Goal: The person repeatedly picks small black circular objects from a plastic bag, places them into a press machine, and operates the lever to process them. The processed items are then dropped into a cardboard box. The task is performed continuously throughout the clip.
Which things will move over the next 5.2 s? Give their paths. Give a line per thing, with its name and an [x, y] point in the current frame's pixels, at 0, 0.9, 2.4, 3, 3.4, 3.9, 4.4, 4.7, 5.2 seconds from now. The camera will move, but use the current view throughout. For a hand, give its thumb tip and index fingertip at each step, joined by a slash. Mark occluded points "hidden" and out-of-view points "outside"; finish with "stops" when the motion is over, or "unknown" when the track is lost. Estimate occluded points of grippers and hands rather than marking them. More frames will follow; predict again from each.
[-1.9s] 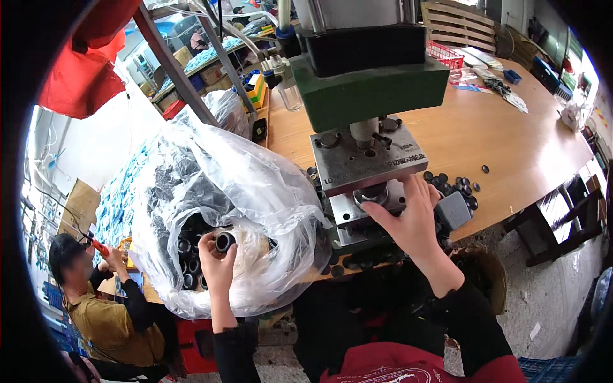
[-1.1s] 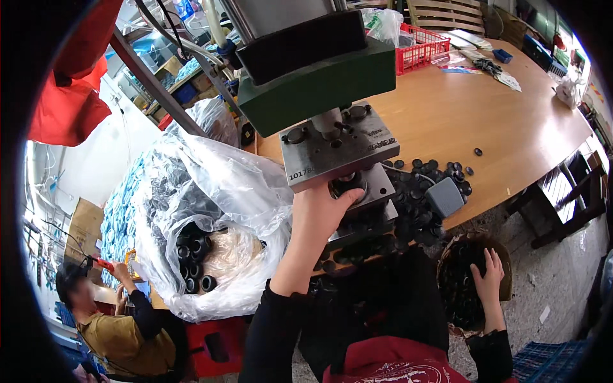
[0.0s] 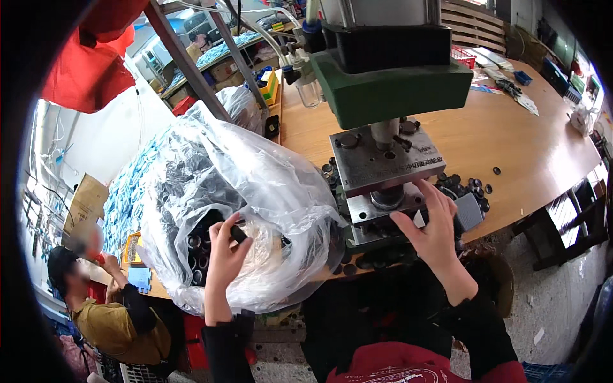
black rubber wheel: [237, 233] [380, 190] [391, 192] hidden hidden hidden hidden hidden hidden
black rubber wheel: hidden hidden [318, 240] [352, 207] [366, 199] [377, 191] [390, 196] [390, 196] [387, 190]
black rubber wheel: hidden hidden [235, 234] [235, 234] [235, 234] [235, 234] [235, 234] [235, 233] [295, 256]
left hand: [249, 242]/[236, 220] [392, 201]/[375, 180] [332, 259]/[314, 219] [369, 217]/[357, 183] [392, 213]/[364, 186] [397, 197]/[377, 183] [268, 231]/[255, 225] [242, 238]/[228, 227] [304, 270]/[294, 233]
right hand: [398, 213]/[415, 184] [483, 276]/[500, 260] [386, 207]/[405, 180] [478, 288]/[500, 267] [465, 279]/[474, 262] [480, 250]/[486, 234] [457, 217]/[462, 201] [447, 221]/[453, 198] [375, 193]/[393, 173]

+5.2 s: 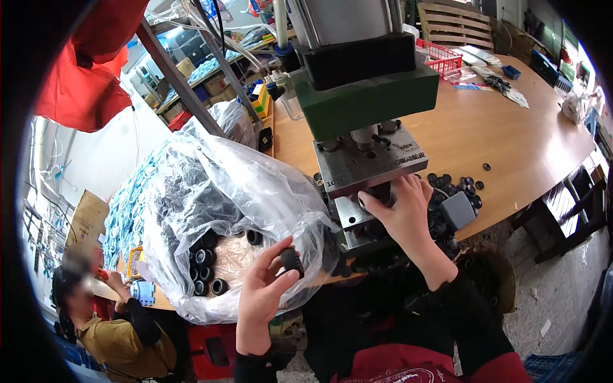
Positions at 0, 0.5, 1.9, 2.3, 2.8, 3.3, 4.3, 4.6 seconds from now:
black rubber wheel: [376, 194] [480, 279] hidden hidden hidden hidden hidden hidden
black rubber wheel: [290, 261] [368, 199] [375, 195] stops
black rubber wheel: [254, 237] [254, 237] [246, 241] [235, 265] [258, 282] stops
left hand: [299, 274]/[288, 240] [379, 209]/[360, 187] [255, 244]/[240, 229] [245, 270]/[230, 256] [268, 287]/[252, 273] [272, 289]/[255, 274] stops
right hand: [364, 198]/[381, 177] [471, 284]/[490, 266] [409, 228]/[415, 202] [379, 211]/[397, 178] [374, 128]/[389, 103] [365, 91]/[382, 79] [361, 92]/[380, 78] [359, 98]/[381, 82]

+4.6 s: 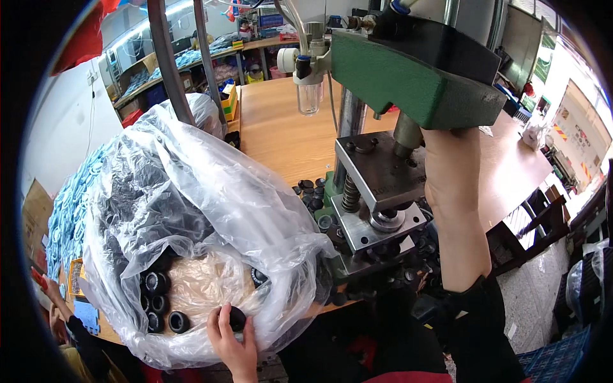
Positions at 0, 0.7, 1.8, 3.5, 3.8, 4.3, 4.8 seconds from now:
black rubber wheel: [236, 319] [235, 318] [351, 272] [396, 219] [396, 219] [398, 212] [455, 291]
black rubber wheel: [259, 277] [259, 277] [259, 277] hidden [253, 274] [241, 286] [363, 221]
left hand: [248, 322]/[226, 305] [248, 322]/[226, 305] [357, 287]/[323, 248] [288, 268]/[273, 256] [263, 279]/[249, 267] [246, 292]/[230, 266] [388, 228]/[371, 207]
right hand: [410, 99]/[423, 90] [412, 97]/[422, 89] [370, 217]/[385, 192] [437, 231]/[438, 216] [445, 234]/[445, 216] [372, 216]/[389, 198] [449, 300]/[462, 280]

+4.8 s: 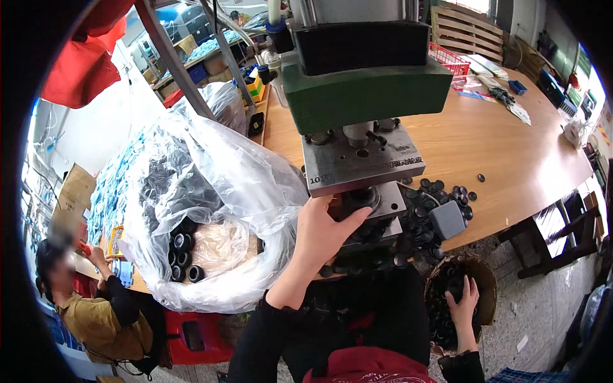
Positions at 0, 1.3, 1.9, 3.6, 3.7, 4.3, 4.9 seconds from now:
black rubber wheel: [356, 201] [374, 195] [365, 193] hidden hidden hidden hidden
black rubber wheel: hidden hidden [210, 234] [373, 199] [373, 199] [366, 191] hidden
black rubber wheel: hidden hidden hidden [265, 242] [266, 242] [231, 241] [350, 203]
left hand: [364, 211]/[351, 189] [258, 228]/[255, 220] [212, 239]/[214, 239] [260, 246]/[257, 239] [262, 247]/[260, 240] [231, 240]/[230, 223] [361, 224]/[341, 194]
right hand: [450, 295]/[469, 277] [444, 232]/[448, 216] [355, 199]/[372, 175] [443, 226]/[447, 213] [443, 226]/[445, 213] [351, 198]/[375, 179] [456, 299]/[474, 285]

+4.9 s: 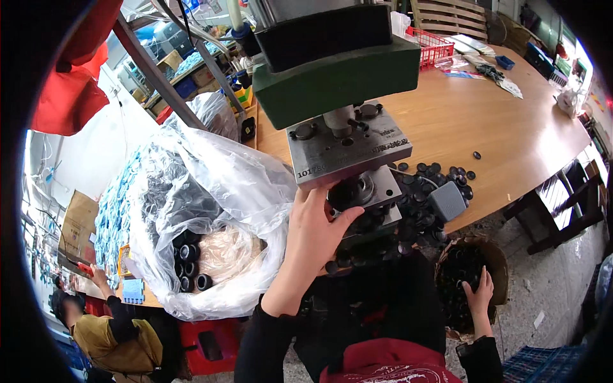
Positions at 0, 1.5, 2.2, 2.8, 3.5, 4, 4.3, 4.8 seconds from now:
black rubber wheel: [345, 194] [357, 186] [458, 257] hidden hidden hidden hidden hidden
black rubber wheel: hidden hidden [332, 226] [351, 184] [360, 193] [375, 183] [469, 254] hidden
left hand: [358, 214]/[334, 186] [284, 266]/[282, 241] [335, 248]/[316, 216] [366, 195]/[344, 176] [261, 275]/[265, 261] [266, 271]/[268, 254] [272, 264]/[272, 249] [274, 262]/[255, 226]
right hand: [466, 281]/[483, 265] [391, 201]/[401, 178] [446, 265]/[462, 247] [446, 217]/[454, 197] [418, 216]/[425, 194] [364, 195]/[379, 166] [457, 256]/[469, 240] [447, 245]/[454, 226]

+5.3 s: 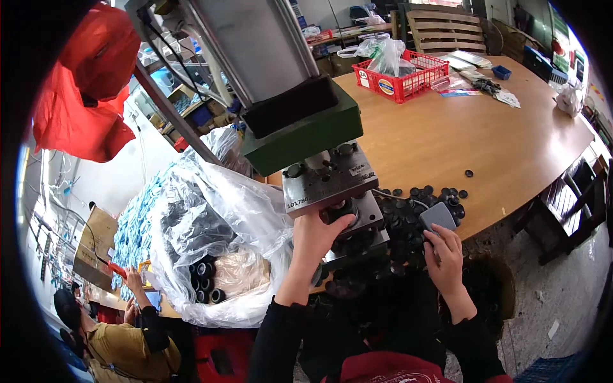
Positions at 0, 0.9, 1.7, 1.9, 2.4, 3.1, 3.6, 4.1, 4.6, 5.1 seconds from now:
black rubber wheel: [337, 210] [364, 205] [422, 237] [464, 280] hidden hidden hidden hidden hidden hidden
black rubber wheel: hidden hidden [276, 267] [342, 216] [346, 211] [347, 212] [384, 232] hidden hidden hidden
black rubber wheel: hidden hidden hidden hidden hidden [243, 253] [336, 224] [352, 213] [355, 210] [367, 209]
left hand: [351, 215]/[336, 203] [216, 269]/[206, 259] [279, 282]/[262, 254] [348, 233]/[330, 211] [356, 216]/[337, 201] [249, 257]/[233, 248] [331, 242]/[312, 217] [356, 217]/[339, 200] [353, 215]/[338, 201] [258, 248]/[251, 246]
right hand: [427, 244]/[429, 231] [412, 231]/[413, 213] [405, 250]/[421, 228] [453, 283]/[471, 267] [432, 226]/[439, 208] [365, 229]/[379, 205] [377, 240]/[393, 216] [460, 257]/[472, 234] [440, 224]/[444, 204] [433, 226]/[440, 209]

